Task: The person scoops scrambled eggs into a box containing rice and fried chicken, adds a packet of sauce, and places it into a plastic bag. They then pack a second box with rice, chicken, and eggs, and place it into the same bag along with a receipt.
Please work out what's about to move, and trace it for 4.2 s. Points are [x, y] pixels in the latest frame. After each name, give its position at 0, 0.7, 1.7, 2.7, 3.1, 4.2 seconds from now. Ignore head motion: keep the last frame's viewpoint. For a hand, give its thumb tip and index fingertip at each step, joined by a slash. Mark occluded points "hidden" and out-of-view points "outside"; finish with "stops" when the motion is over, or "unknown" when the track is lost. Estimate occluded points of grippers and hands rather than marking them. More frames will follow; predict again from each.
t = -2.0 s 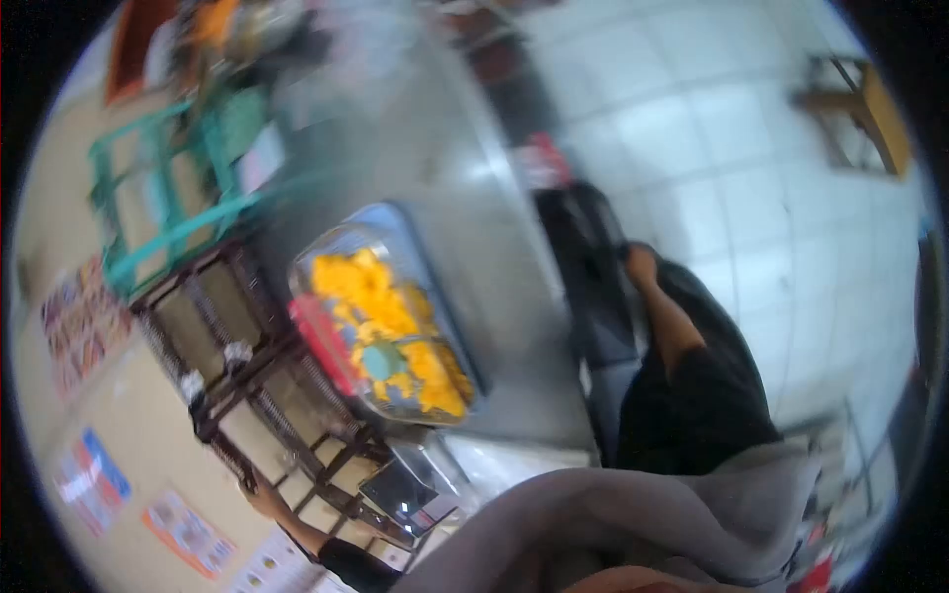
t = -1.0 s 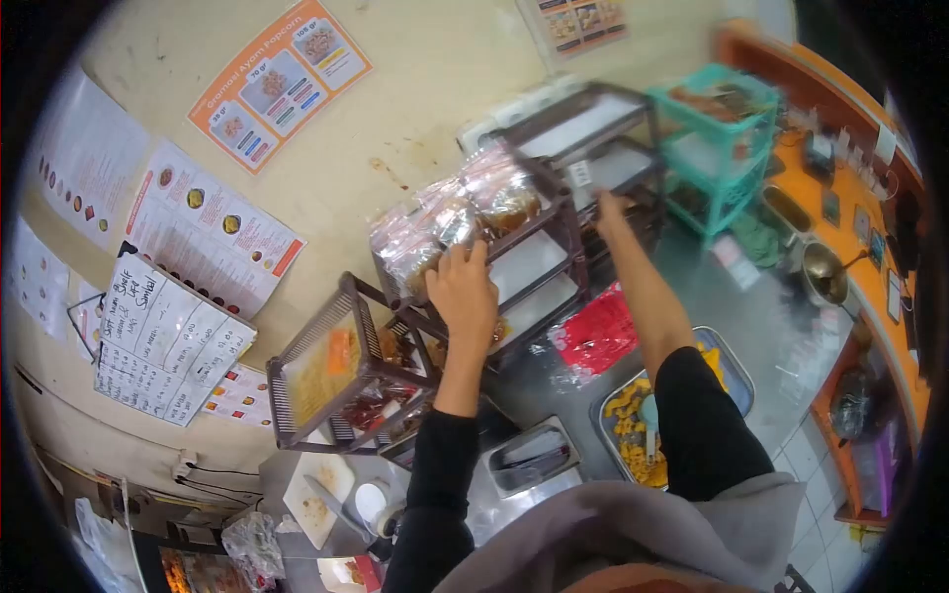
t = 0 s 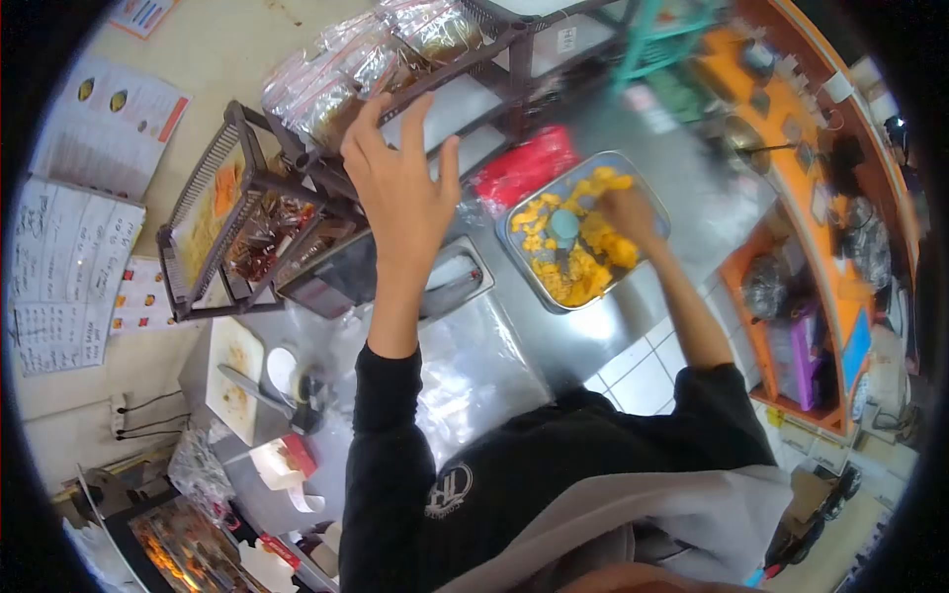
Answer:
teal scoop: [564, 228] [613, 205] [554, 255] [587, 245] [544, 257] [330, 444]
left hand: [448, 141]/[429, 99] [577, 312]/[522, 274] [586, 314]/[525, 273] [560, 331]/[511, 292] [572, 308]/[520, 272] [291, 498]/[277, 506]
right hand: [594, 201]/[605, 201] [613, 228]/[616, 227] [578, 278]/[577, 271] [599, 237]/[601, 237] [561, 285]/[561, 275] [336, 453]/[339, 456]

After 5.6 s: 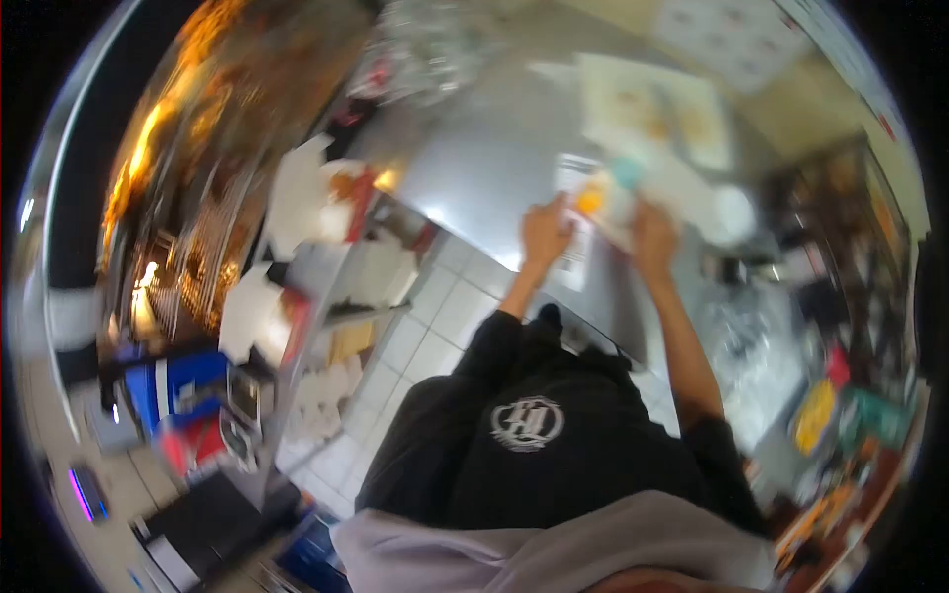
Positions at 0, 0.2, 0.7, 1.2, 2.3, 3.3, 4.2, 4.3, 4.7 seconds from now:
teal scoop: [627, 175] [626, 189] [635, 190] [619, 192] [746, 282] [818, 415] [818, 418] [817, 418] [826, 387]
white paper receipt: [71, 319] [71, 319] [71, 319] [76, 337] [497, 168] [507, 152] stops
left hand: [573, 224]/[564, 195] [510, 209]/[480, 190] [126, 364]/[126, 379] [90, 353]/[82, 359] [496, 150]/[511, 123] [798, 425]/[810, 397] [793, 415]/[808, 390] [793, 415]/[809, 393] [783, 421]/[794, 414]
right hand: [640, 212]/[637, 194] [636, 222]/[635, 205] [644, 223]/[638, 215] [637, 227]/[631, 211] [741, 323]/[743, 310] [809, 428]/[809, 427] [819, 432]/[815, 429] [821, 434]/[817, 433] [825, 408]/[823, 400]

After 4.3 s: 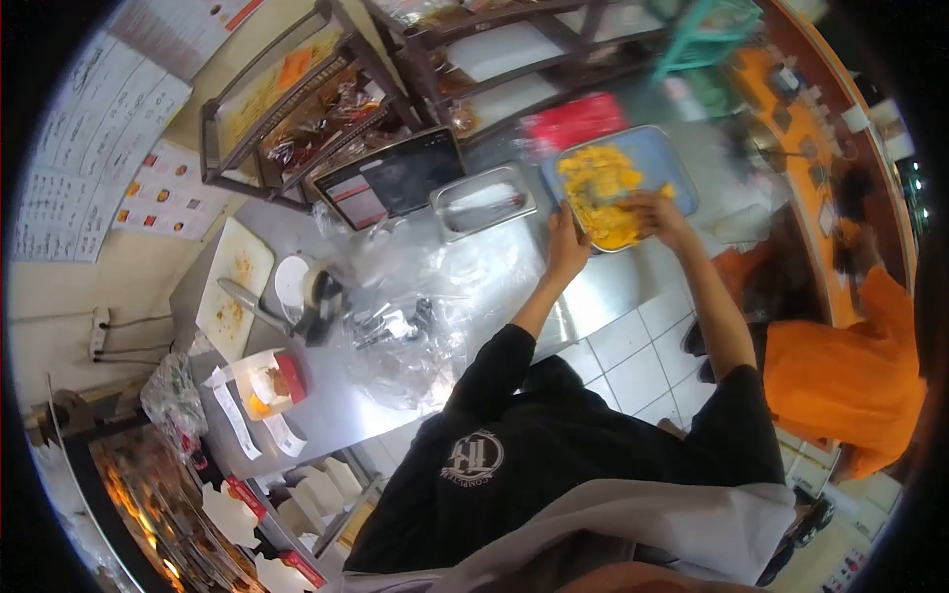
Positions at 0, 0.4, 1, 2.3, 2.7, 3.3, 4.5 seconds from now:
teal scoop: [601, 197] [491, 221] [234, 511] [311, 361] [630, 183] [593, 198] [581, 202]
portion of scrambled eggs: hidden [482, 218] [233, 505] hidden hidden hidden hidden
left hand: [584, 233]/[559, 199] [454, 356]/[450, 338] [249, 517]/[247, 522] [240, 479]/[238, 472] [567, 273]/[558, 255] [584, 238]/[574, 219] [576, 238]/[570, 218]
right hand: [632, 195]/[628, 202] [522, 232]/[516, 226] [235, 504]/[237, 505] [342, 388]/[342, 391] [625, 205]/[629, 209] [588, 240]/[597, 233] [587, 221]/[590, 218]

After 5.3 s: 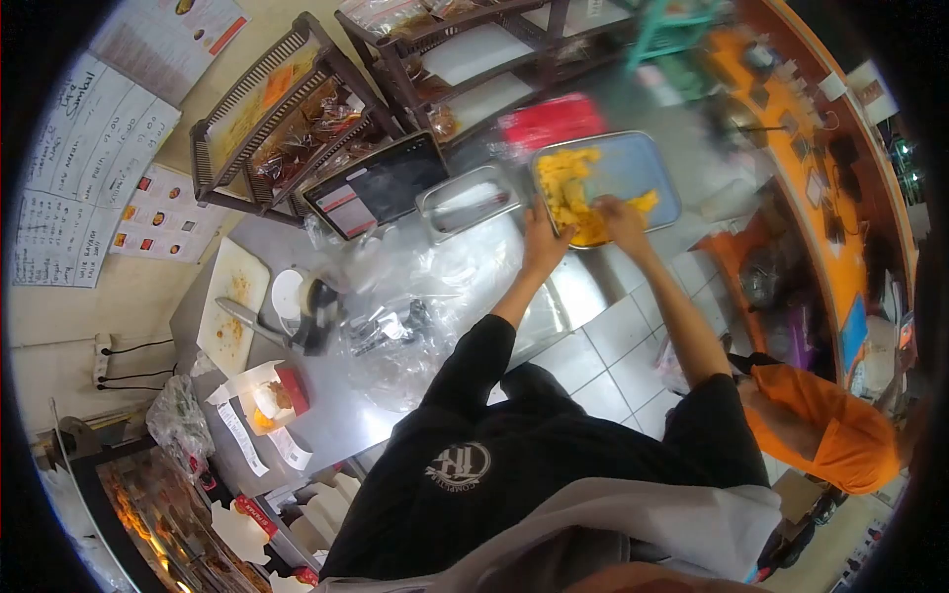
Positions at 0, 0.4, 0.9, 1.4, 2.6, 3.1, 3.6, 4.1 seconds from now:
teal scoop: [581, 194] [570, 211] [583, 184] [561, 212] [261, 509] [297, 591] [301, 592] [266, 498]
portion of scrambled eggs: hidden hidden hidden hidden [259, 507] [298, 589] [327, 592] [319, 587]
left hand: [569, 225]/[537, 192] [566, 229]/[540, 197] [564, 225]/[541, 193] [561, 226]/[552, 197] [298, 532]/[295, 531] outside outside [325, 592]/[326, 587]
right hand: [600, 199]/[601, 203] [574, 224]/[577, 228] [604, 191]/[602, 194] [565, 197]/[570, 198] [258, 517]/[261, 517] outside/[295, 592] [294, 592]/[298, 592] [265, 512]/[267, 514]

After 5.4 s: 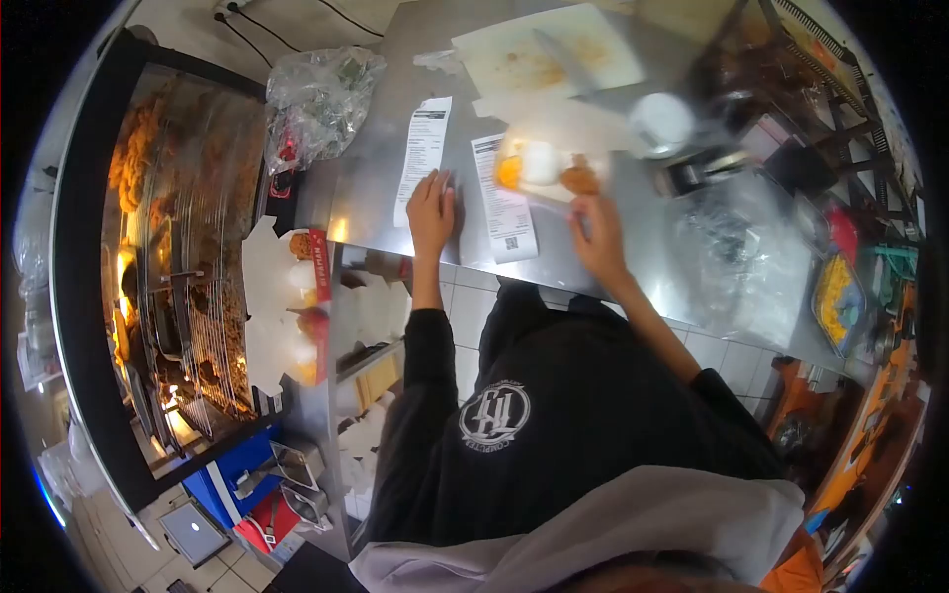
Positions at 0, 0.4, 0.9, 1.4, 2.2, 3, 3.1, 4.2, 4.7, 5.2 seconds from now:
white paper receipt: [423, 156] [392, 150] stops
clear plastic bag of greens: [319, 104] [319, 104] [319, 104] [319, 104] outside outside [651, 11] [667, 65] [656, 56] [650, 60]
left hand: [451, 191]/[447, 173] [414, 180]/[404, 159] [489, 219]/[476, 181] [419, 164]/[402, 150] outside [555, 9]/[552, 3] [513, 27]/[497, 18] [457, 46]/[444, 39] [401, 126]/[402, 119] [408, 171]/[409, 161]
right hand: [578, 214]/[582, 203] [563, 195]/[566, 191] [700, 192]/[710, 193] [743, 242]/[745, 243] [761, 234]/[766, 232] [662, 7]/[657, 0] [650, 27]/[643, 25] [664, 86]/[678, 78] [671, 76]/[672, 73] [678, 84]/[682, 83]

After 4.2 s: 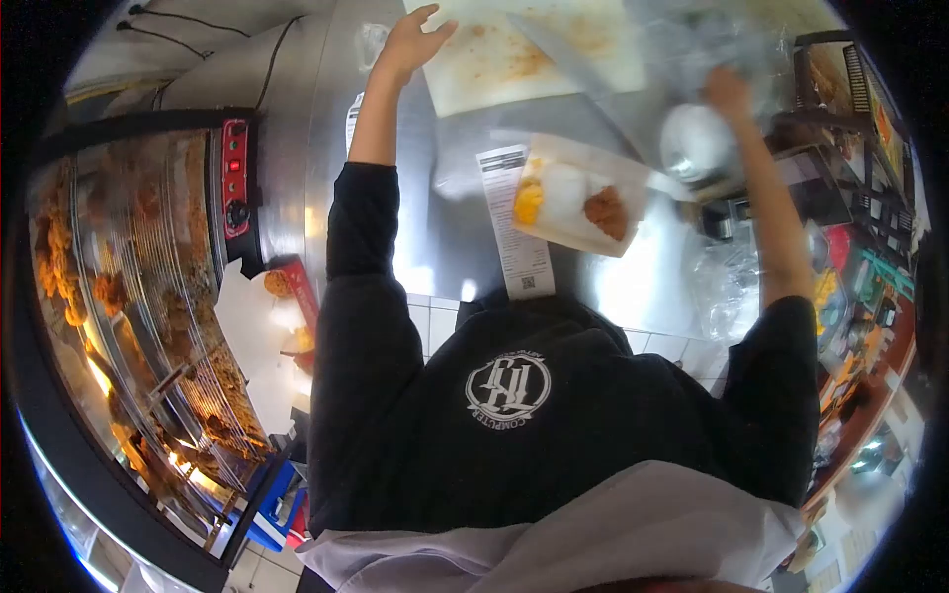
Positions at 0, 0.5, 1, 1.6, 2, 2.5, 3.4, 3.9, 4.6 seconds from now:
clear plastic bag of greens: [709, 67] [703, 58] [695, 61] [706, 88] [687, 84] [695, 86] stops
left hand: [454, 27]/[431, 12] [390, 159]/[384, 139] [405, 217]/[401, 195] [438, 246]/[440, 240] [579, 220]/[581, 211] [593, 210]/[588, 197] [511, 237]/[504, 234] [429, 343]/[429, 349] [504, 227]/[492, 203]
right hand: [700, 89]/[717, 82] [715, 87]/[714, 79] [721, 98]/[724, 95] [736, 119]/[737, 107] [711, 121]/[718, 116] [711, 118]/[708, 118] [730, 256]/[736, 235] [817, 86]/[831, 87] [867, 208]/[866, 206]

